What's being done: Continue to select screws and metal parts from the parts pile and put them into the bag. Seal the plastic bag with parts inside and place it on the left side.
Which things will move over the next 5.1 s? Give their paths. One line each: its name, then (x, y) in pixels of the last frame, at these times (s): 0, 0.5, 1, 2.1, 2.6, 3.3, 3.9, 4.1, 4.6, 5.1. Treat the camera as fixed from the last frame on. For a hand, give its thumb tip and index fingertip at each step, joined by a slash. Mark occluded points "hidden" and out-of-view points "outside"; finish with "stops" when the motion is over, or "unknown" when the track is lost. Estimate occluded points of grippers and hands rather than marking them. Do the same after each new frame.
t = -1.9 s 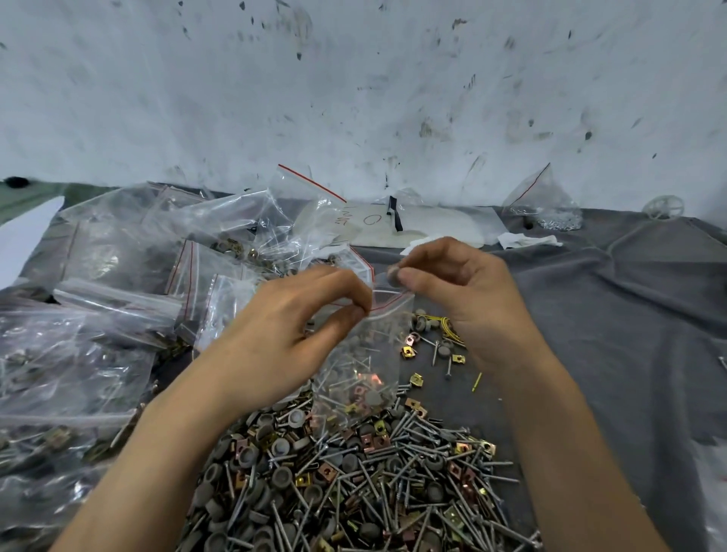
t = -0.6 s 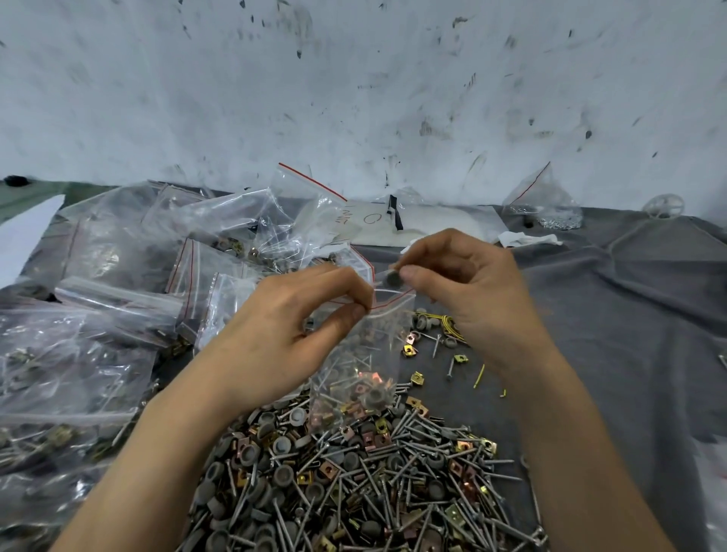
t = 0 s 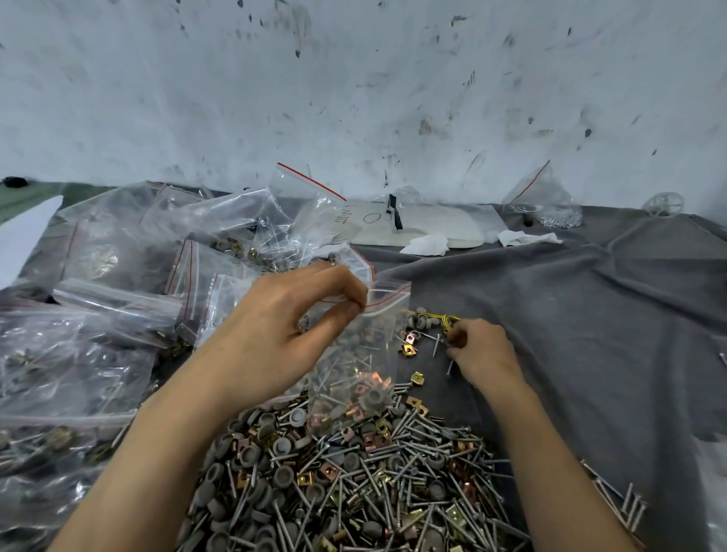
clear zip bag with red strip, holding parts: (358, 353) (344, 347) (354, 363) (357, 358) (356, 363) (362, 360) (361, 360) (360, 363) (365, 367) (382, 365)
gray plastic cap: hidden (456, 322) (372, 289) hidden hidden hidden hidden hidden hidden hidden
left hand: (360, 303)/(366, 308) (326, 293)/(333, 295) (355, 301)/(364, 303) (353, 304)/(364, 307) (360, 307)/(370, 310) (362, 307)/(362, 312) (362, 314)/(353, 321) (362, 318)/(359, 321) (374, 323)/(374, 322) (358, 310)/(377, 272)
right hand: (451, 346)/(446, 338) (446, 333)/(447, 322) (371, 288)/(379, 281) (383, 361)/(387, 355) (381, 286)/(383, 282) (392, 414)/(399, 398) (404, 384)/(407, 378) (418, 329)/(424, 323) (384, 309)/(372, 307) (394, 321)/(393, 307)

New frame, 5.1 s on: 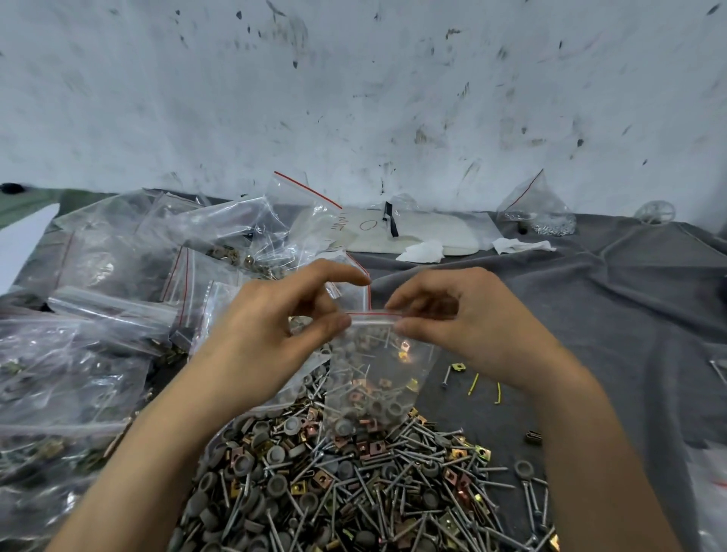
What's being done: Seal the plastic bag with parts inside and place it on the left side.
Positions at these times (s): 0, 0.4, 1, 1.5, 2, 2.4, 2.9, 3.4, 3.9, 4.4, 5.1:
clear zip bag with red strip, holding parts: (375, 373) (379, 378) (379, 381) (379, 383) (378, 384) (374, 384) (377, 390) (380, 410) (361, 394) (355, 395) (360, 401)
left hand: (352, 319)/(370, 281) (358, 325)/(376, 275) (369, 328)/(392, 267) (375, 330)/(401, 270) (371, 333)/(395, 272) (357, 335)/(353, 342) (367, 344)/(361, 353) (372, 338)/(371, 350) (366, 340)/(360, 346) (366, 345)/(353, 358) (377, 350)/(364, 359)
right hand: (387, 330)/(386, 316) (366, 334)/(368, 332) (360, 337)/(366, 341) (365, 342)/(368, 342) (368, 340)/(367, 343) (368, 345)/(375, 348) (364, 353)/(394, 368) (355, 357)/(404, 371) (383, 362)/(409, 368) (390, 348)/(402, 353) (370, 355)/(370, 353)

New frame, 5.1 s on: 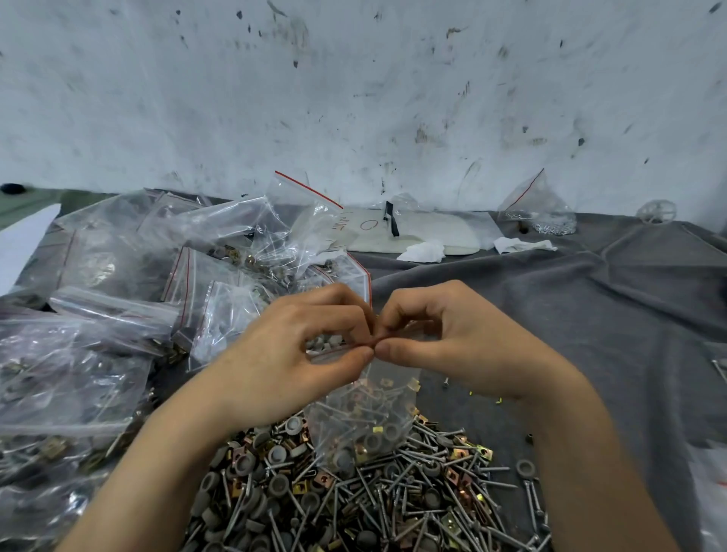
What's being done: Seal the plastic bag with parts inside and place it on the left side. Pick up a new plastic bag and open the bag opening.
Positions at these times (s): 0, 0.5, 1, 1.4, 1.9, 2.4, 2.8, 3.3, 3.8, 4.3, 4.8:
clear zip bag with red strip, holding parts: (361, 401) (357, 402) (359, 403) (369, 405) (338, 347) hidden hidden hidden hidden hidden hidden
clear zip bag with red strip: hidden hidden hidden hidden hidden hidden outside (643, 437) (427, 386) (398, 385) (417, 399)
left hand: (378, 350)/(365, 358) (384, 346)/(367, 360) (383, 349)/(359, 361) (392, 358)/(347, 379) (303, 254)/(304, 295) (329, 263)/(313, 190) (331, 268)/(324, 204) (367, 289)/(369, 264) (447, 346)/(422, 280) (389, 332)/(397, 297) (415, 381)/(387, 410)
right hand: (372, 354)/(371, 352) (374, 352)/(381, 350) (381, 355)/(405, 361) (401, 353)/(447, 361) (485, 278)/(494, 297) (692, 471)/(699, 446) outside (661, 357)/(673, 347) (395, 285)/(406, 263) (418, 310)/(410, 283) (451, 302)/(438, 308)

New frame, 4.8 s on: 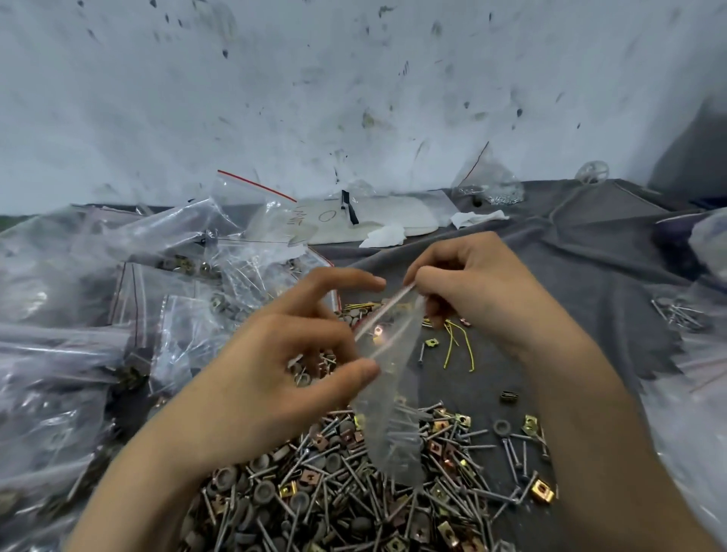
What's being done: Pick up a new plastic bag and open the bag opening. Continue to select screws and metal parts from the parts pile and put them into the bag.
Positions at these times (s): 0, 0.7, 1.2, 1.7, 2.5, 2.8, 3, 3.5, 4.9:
clear zip bag with red strip: (390, 381) (362, 372) (365, 397) (362, 380) (367, 385) (352, 376) (340, 369) (346, 370) (339, 367)
left hand: (383, 364)/(360, 398) (304, 309)/(327, 306) (332, 331)/(345, 336) (315, 309)/(340, 310) (330, 313)/(352, 319) (312, 302)/(337, 305) (294, 293)/(320, 297) (306, 296)/(331, 302) (299, 290)/(326, 297)
right hand: (413, 281)/(401, 289) (410, 362)/(404, 356) (412, 264)/(412, 243) (403, 320)/(394, 321) (380, 260)/(370, 291) (412, 242)/(403, 272) (434, 383)/(424, 374) (433, 356)/(426, 358) (379, 402)/(380, 395)

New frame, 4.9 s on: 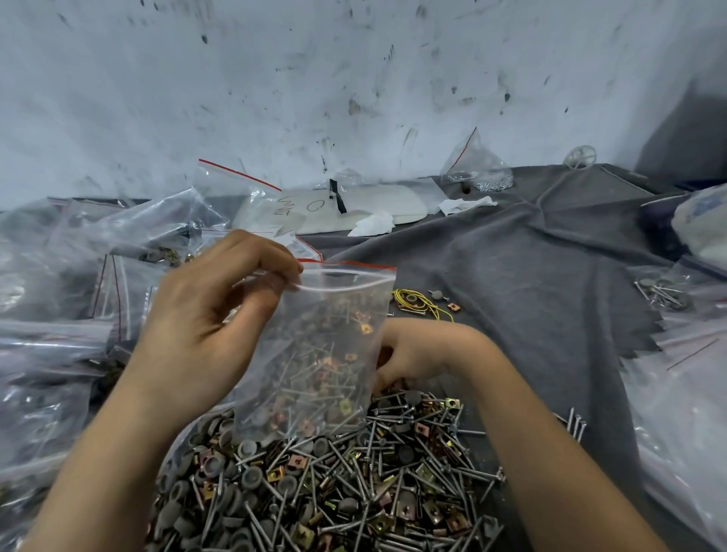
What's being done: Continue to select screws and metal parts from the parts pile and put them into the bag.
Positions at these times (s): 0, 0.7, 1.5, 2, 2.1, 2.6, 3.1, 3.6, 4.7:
silver screw: hidden hidden hidden (368, 241) (353, 236) hidden hidden hidden hidden
left hand: (276, 275)/(303, 282) (280, 276)/(308, 284) (261, 270)/(290, 273) (264, 272)/(288, 273) (272, 271)/(294, 273) (262, 274)/(286, 276) (264, 272)/(288, 271) (289, 276)/(306, 278) (272, 270)/(294, 271)
right hand: (366, 387)/(367, 381) (397, 241)/(386, 239) (375, 348)/(376, 344) (380, 233)/(368, 226) (365, 229)/(354, 218) (375, 302)/(368, 303) (377, 409)/(370, 396) (380, 237)/(395, 221) (404, 375)/(400, 372)

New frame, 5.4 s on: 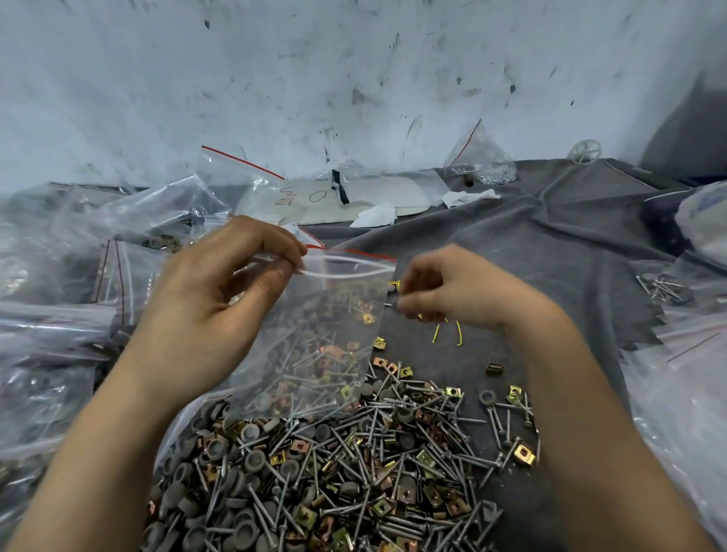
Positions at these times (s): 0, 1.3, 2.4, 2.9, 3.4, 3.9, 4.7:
clear zip bag with red strip: (315, 336) (360, 369) (308, 349) (324, 362) (320, 354) (315, 349) (300, 342)
left hand: (283, 259)/(302, 263) (347, 289)/(370, 292) (289, 262)/(309, 265) (312, 275)/(331, 283) (304, 268)/(324, 275) (301, 269)/(319, 274) (276, 256)/(296, 260)
right hand: (392, 308)/(400, 302) (417, 271)/(425, 259) (427, 354)/(389, 330) (365, 247)/(340, 197) (382, 389)/(373, 378) (402, 317)/(397, 309) (364, 379)/(360, 367)

